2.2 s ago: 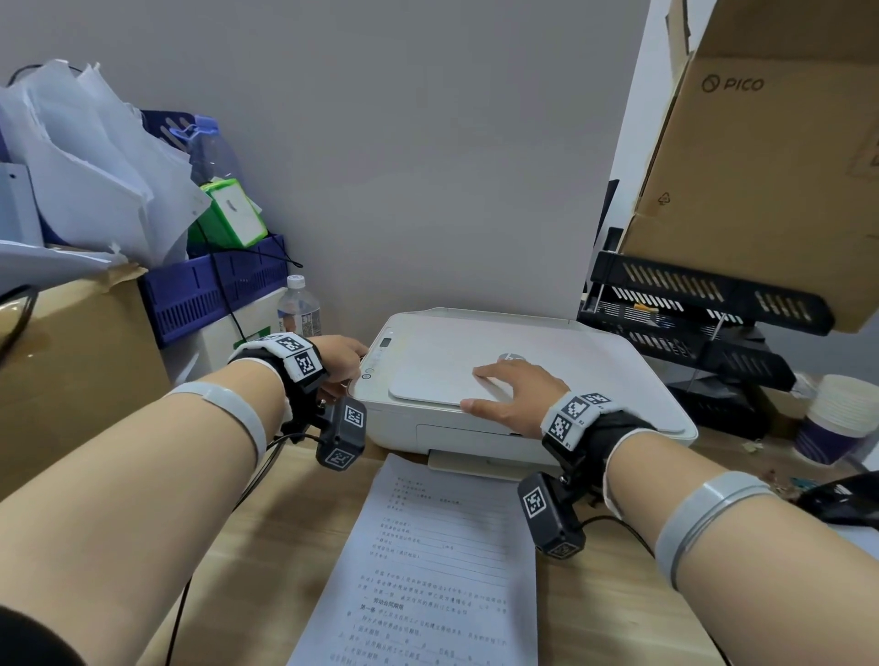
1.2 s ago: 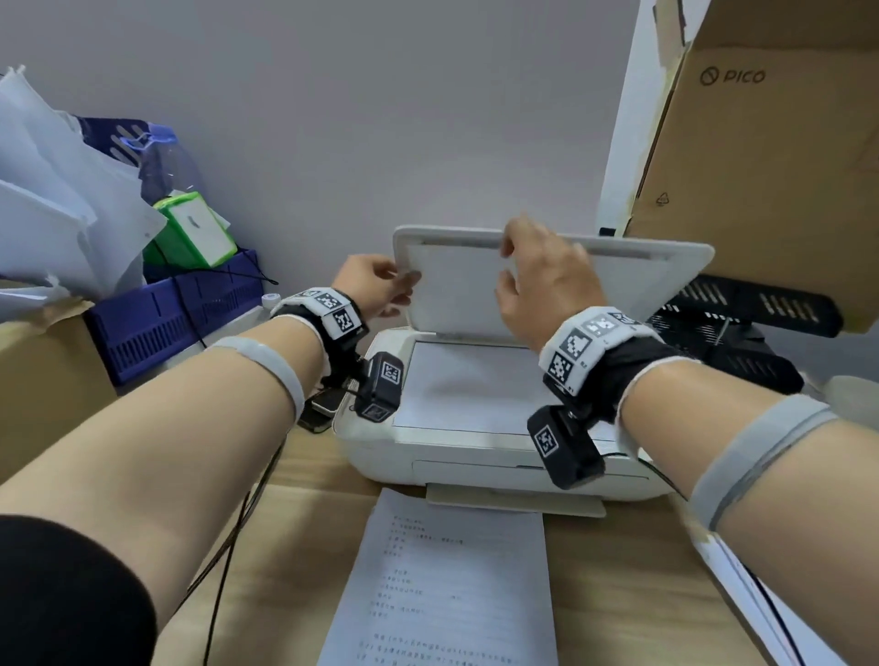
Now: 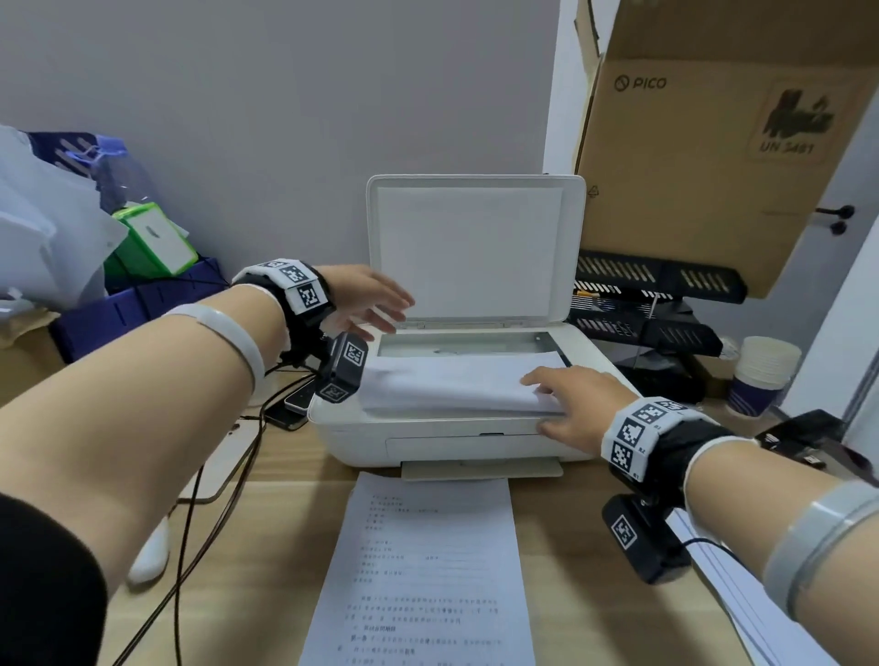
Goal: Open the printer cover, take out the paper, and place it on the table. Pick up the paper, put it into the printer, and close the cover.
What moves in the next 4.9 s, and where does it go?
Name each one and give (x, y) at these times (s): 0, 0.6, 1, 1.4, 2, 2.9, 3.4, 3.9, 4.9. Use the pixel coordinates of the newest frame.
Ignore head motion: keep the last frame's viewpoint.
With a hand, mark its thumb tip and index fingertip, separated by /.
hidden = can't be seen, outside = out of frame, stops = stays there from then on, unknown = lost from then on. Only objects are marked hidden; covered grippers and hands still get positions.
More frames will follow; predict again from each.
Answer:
printed paper sheet: (460, 383) (675, 346) (872, 576) (818, 604) stops
printed paper sheet: (426, 577) (426, 577) (426, 577) (426, 577) (426, 577) (439, 622) (481, 529) (508, 271) (476, 369)
left hand: (402, 310)/(412, 308) (564, 286)/(549, 294) (714, 453)/(717, 450) (704, 508)/(697, 497) (396, 495)/(395, 486) (375, 522)/(377, 505) (436, 399)/(421, 402) (392, 241)/(389, 238) (414, 395)/(421, 388)
right hand: (536, 422)/(522, 380) (787, 388)/(777, 391) outside outside (496, 585)/(538, 592) (527, 569)/(541, 594) (530, 453)/(550, 462) (639, 231)/(607, 223) (549, 390)/(539, 376)

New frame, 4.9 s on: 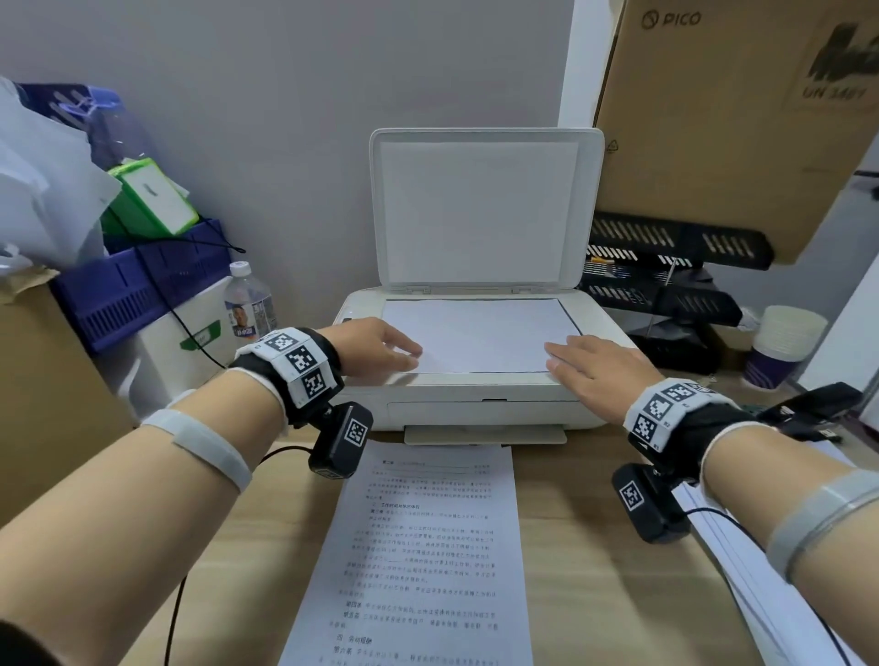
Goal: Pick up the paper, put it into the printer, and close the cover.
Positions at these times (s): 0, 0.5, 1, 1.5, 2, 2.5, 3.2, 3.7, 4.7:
white printer cover: (483, 209) (483, 209) (477, 205) (494, 233) (484, 324) (495, 335) stops
printed paper sheet: (481, 335) (462, 331) stops
left hand: (416, 360)/(423, 353) (412, 327)/(415, 318) (400, 207)/(383, 185) (376, 246)/(381, 233) (317, 352)/(345, 329) (318, 359)/(346, 340) (327, 362)/(344, 342) (329, 361)/(348, 335) (318, 350)/(341, 330)
right hand: (555, 357)/(546, 343) (545, 342)/(553, 315) (478, 225)/(490, 186) (453, 228)/(452, 183) (443, 363)/(446, 337) stops

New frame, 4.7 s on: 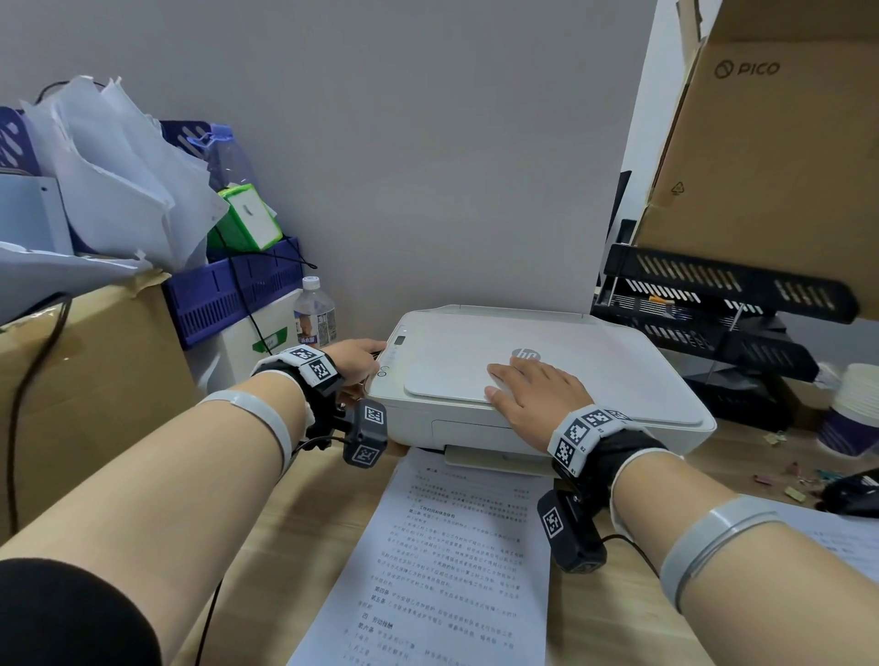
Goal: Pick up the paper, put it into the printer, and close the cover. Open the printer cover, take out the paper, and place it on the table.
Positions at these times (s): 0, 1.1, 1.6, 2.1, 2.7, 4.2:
white printer cover: (544, 364) (544, 364) (544, 364) (547, 297) (543, 242) (544, 246)
printed paper sheet: (506, 353) (506, 353) (506, 353) (506, 353) (506, 353) (723, 363)
left hand: (373, 363)/(396, 346) (375, 365)/(395, 349) (377, 367)/(398, 353) (437, 311)/(437, 301) (446, 257)/(452, 250) (586, 323)/(569, 316)
right hand: (492, 386)/(492, 365) (483, 393)/(492, 366) (479, 395)/(493, 373) (494, 281)/(516, 283) (540, 351)/(547, 340) outside/(872, 411)

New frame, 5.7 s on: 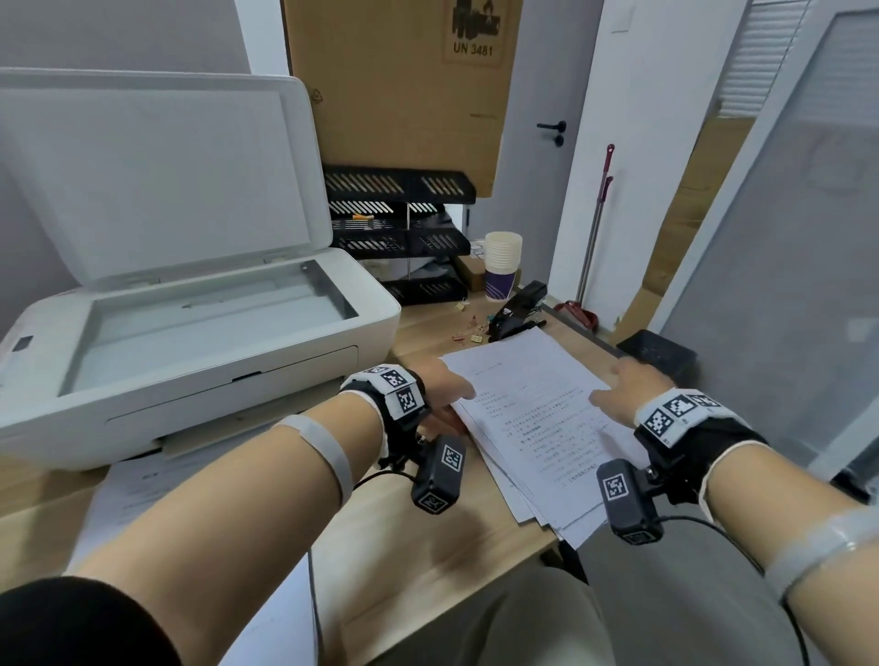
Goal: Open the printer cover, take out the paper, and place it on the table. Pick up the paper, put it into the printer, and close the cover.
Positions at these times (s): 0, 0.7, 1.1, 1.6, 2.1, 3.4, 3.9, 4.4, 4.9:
printed paper sheet: (543, 419) (480, 423) stops
printed paper sheet: (233, 563) (233, 563) (238, 580) (252, 578) (246, 411) (221, 310) (213, 312) (196, 309) (196, 309)
left hand: (471, 396)/(454, 391) (188, 477)/(181, 481) (178, 480)/(177, 468) (237, 453)/(242, 396) (136, 278)/(135, 288) (105, 352)/(117, 359) (103, 351)/(108, 362) (45, 191)/outside (19, 165)/outside
right hand: (596, 395)/(611, 373) (268, 503)/(306, 495) (303, 479)/(312, 484) (309, 474)/(307, 485) (318, 394)/(328, 397) (295, 318)/(293, 310) (295, 320)/(295, 311) (178, 207)/(181, 185) (172, 191)/(143, 125)

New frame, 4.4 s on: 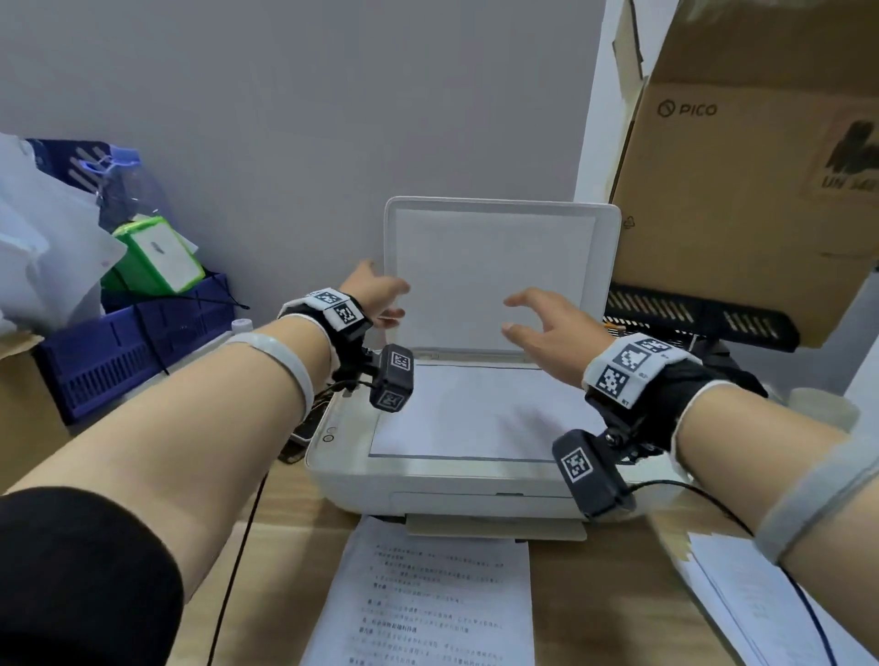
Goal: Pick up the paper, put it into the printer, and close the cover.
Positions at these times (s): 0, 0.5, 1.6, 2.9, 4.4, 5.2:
white printer cover: (497, 275) (501, 279) (504, 416) stops
left hand: (408, 287)/(376, 261) (401, 267)/(370, 233) (341, 418)/(345, 397) (341, 461)/(346, 413) (332, 451)/(351, 431) (335, 456)/(350, 431)
right hand: (506, 323)/(507, 301) (505, 308)/(500, 252) (463, 446)/(462, 444) (465, 446)/(460, 418) (464, 447)/(459, 418) (456, 452)/(458, 418)

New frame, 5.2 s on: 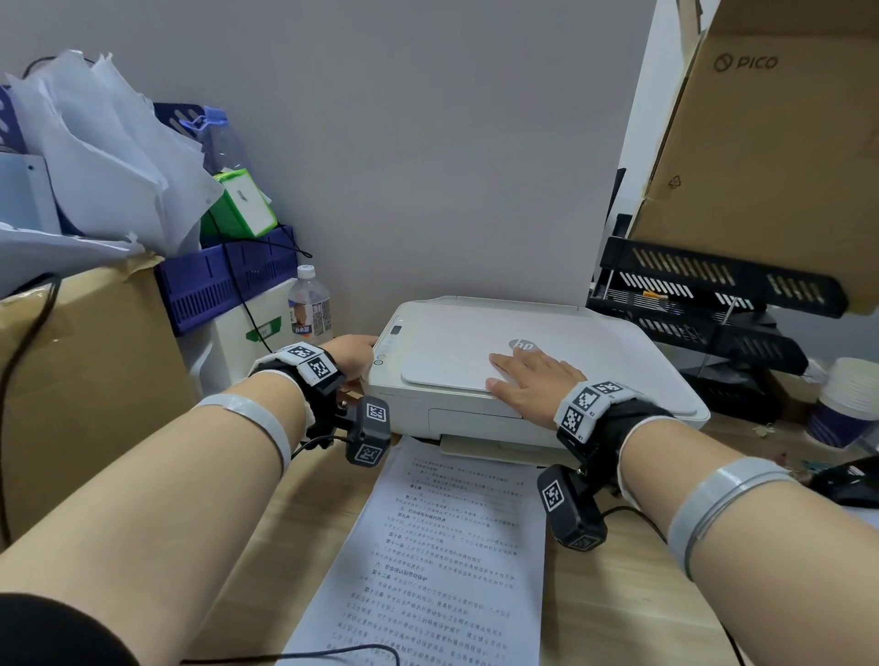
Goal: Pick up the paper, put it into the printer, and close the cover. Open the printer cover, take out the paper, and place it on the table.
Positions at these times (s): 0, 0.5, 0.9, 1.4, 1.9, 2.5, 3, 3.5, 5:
white printer cover: (538, 356) (538, 353) (545, 316) (546, 242) (535, 233) stops
printed paper sheet: hidden hidden (501, 354) (501, 354) (513, 351) (507, 391) (722, 372) outside outside
left hand: (384, 374)/(397, 358) (367, 363)/(378, 360) (394, 323)/(425, 306) (435, 241)/(437, 230) (448, 246)/(439, 227) (472, 302)/(472, 310) (606, 324)/(609, 310) (803, 468)/(795, 433) (457, 492)/(460, 491)
right hand: (489, 380)/(492, 356) (485, 382)/(494, 369) (496, 321)/(507, 323) (536, 321)/(535, 306) (539, 376)/(553, 368) (606, 401)/(587, 382) (853, 381)/(849, 374) outside (514, 563)/(530, 570)

